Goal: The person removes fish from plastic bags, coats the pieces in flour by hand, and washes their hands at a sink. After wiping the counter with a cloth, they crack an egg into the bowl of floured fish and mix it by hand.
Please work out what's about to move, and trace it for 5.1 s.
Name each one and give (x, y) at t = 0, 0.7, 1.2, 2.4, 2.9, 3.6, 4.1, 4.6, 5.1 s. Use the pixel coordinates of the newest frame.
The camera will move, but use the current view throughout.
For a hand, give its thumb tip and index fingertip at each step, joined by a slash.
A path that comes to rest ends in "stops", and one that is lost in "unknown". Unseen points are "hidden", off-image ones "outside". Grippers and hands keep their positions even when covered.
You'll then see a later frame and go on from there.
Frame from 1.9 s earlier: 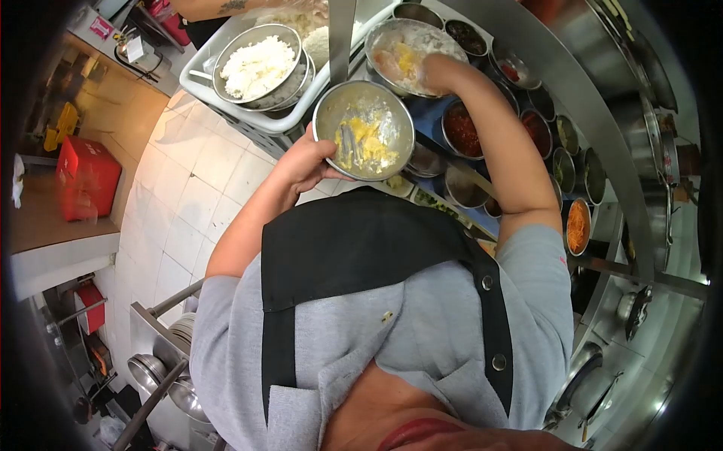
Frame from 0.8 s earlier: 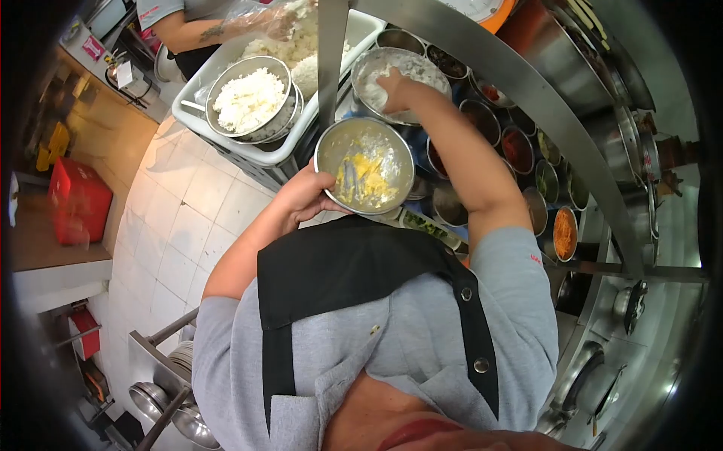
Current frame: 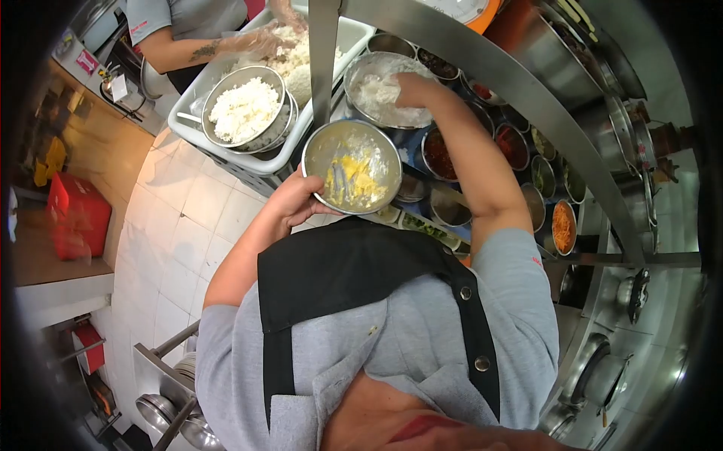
small steel mixing bowl: (351, 167) (355, 168) (358, 172) (364, 172) (368, 173) (363, 171) stops
flour-coated fish pieces: (381, 90) (386, 90) (375, 94) (377, 98) (385, 88) (357, 179) stops
left hand: (324, 189)/(334, 164) (329, 191)/(335, 161) (333, 193)/(336, 160) (336, 190)/(345, 164) (339, 189)/(349, 170) (335, 189)/(345, 167) (333, 187)/(344, 167) stops
right hand: (396, 108)/(394, 80) (404, 86)/(405, 67) (393, 109)/(392, 93) (396, 126)/(395, 115) (395, 107)/(386, 90) (398, 120)/(401, 109) (386, 117)/(383, 110) (388, 112)/(389, 89) (413, 73)/(420, 56)

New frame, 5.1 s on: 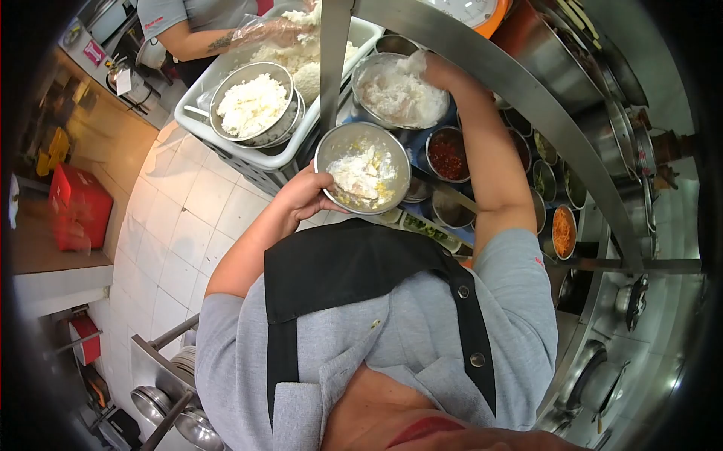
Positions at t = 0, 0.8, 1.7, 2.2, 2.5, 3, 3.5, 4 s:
right hand: (420, 75)/(427, 58) (394, 97)/(400, 75) (404, 105)/(396, 90) (395, 104)/(393, 93) (402, 107)/(401, 84) (407, 105)/(403, 87) (408, 102)/(408, 81) (412, 92)/(410, 74)

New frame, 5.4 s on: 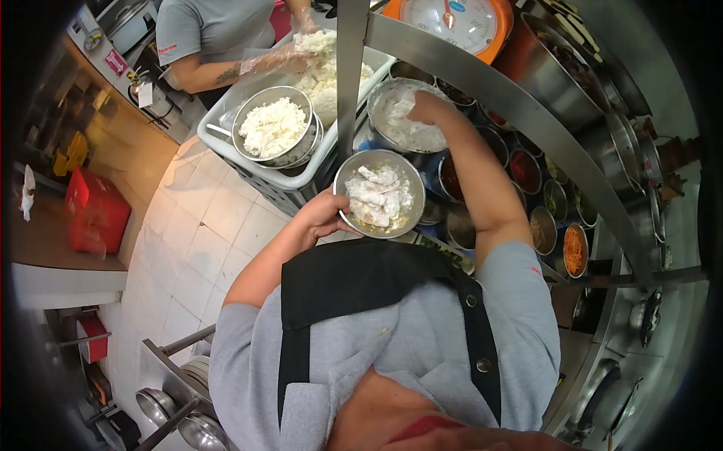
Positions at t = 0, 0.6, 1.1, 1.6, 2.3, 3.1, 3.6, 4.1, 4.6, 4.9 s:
right hand: (405, 120)/(412, 99) (407, 113)/(413, 91) (413, 107)/(419, 94) (415, 109)/(425, 85) (387, 203)/(374, 176) (405, 121)/(401, 112) (405, 114)/(414, 103) (405, 131)/(407, 108) (404, 137)/(407, 116) (411, 132)/(413, 117)

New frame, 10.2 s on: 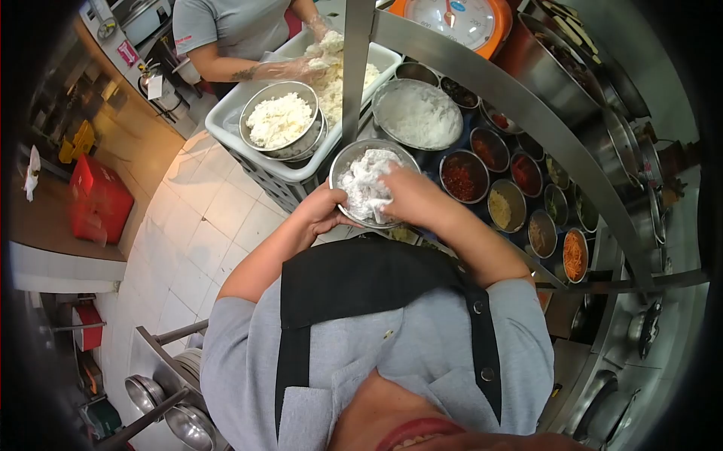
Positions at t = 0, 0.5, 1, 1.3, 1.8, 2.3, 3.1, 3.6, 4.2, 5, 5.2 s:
small steel mixing bowl: (375, 183) (371, 184) (368, 179) (371, 179) (371, 180) (367, 178) (339, 227) (229, 250) (143, 274) (124, 217) (121, 210)
flour-coated fish pieces: (368, 184) (369, 187) (366, 181) (370, 182) (370, 182) (366, 181) (340, 233) (231, 253) (144, 274) (125, 218) (121, 210)
left hand: (350, 201)/(362, 176) (347, 200)/(360, 180) (344, 198)/(357, 178) (344, 197)/(356, 177) (344, 197)/(356, 176) (341, 192)/(357, 181) (332, 252)/(337, 236) (230, 278)/(231, 258) (150, 293)/(150, 279) (120, 241)/(126, 225) (111, 238)/(120, 217)
right hand: (386, 200)/(378, 178) (394, 135)/(395, 130) (412, 131)/(411, 120) (416, 113)/(415, 100) (407, 124)/(406, 111) (397, 148)/(390, 129) (334, 220)/(321, 209) (192, 236)/(186, 236) (120, 256)/(119, 258) (103, 192)/(99, 202) (91, 201)/(87, 211)

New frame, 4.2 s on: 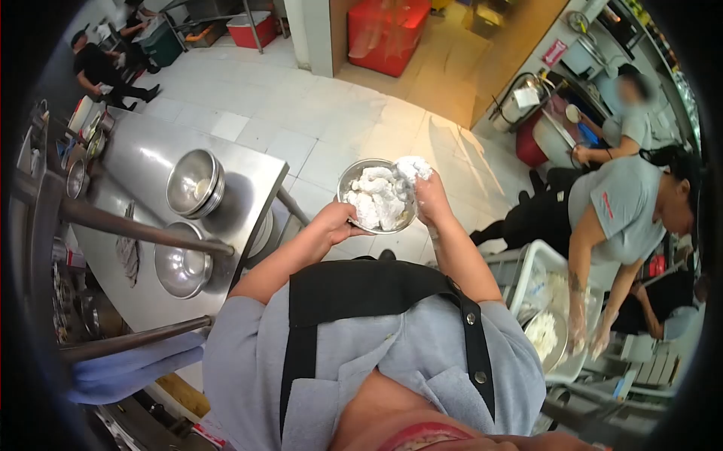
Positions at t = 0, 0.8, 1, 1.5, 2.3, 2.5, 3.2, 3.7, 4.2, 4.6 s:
small steel mixing bowl: (377, 196) (435, 145) (454, 156) (448, 147) (136, 294) (153, 333) hidden hidden hidden hidden
flour-coated fish pieces: (377, 198) (434, 147) (454, 156) (445, 150) (139, 285) (154, 330) hidden hidden hidden hidden
left hand: (358, 214)/(370, 201) (407, 144)/(423, 144) (419, 142)/(441, 148) (401, 79)/(453, 118) (224, 166)/(205, 307) (207, 267)/(204, 327) unknown
right hand: (406, 173)/(399, 166) (493, 154)/(482, 148) (506, 168)/(493, 157) (559, 200)/(446, 121) unknown

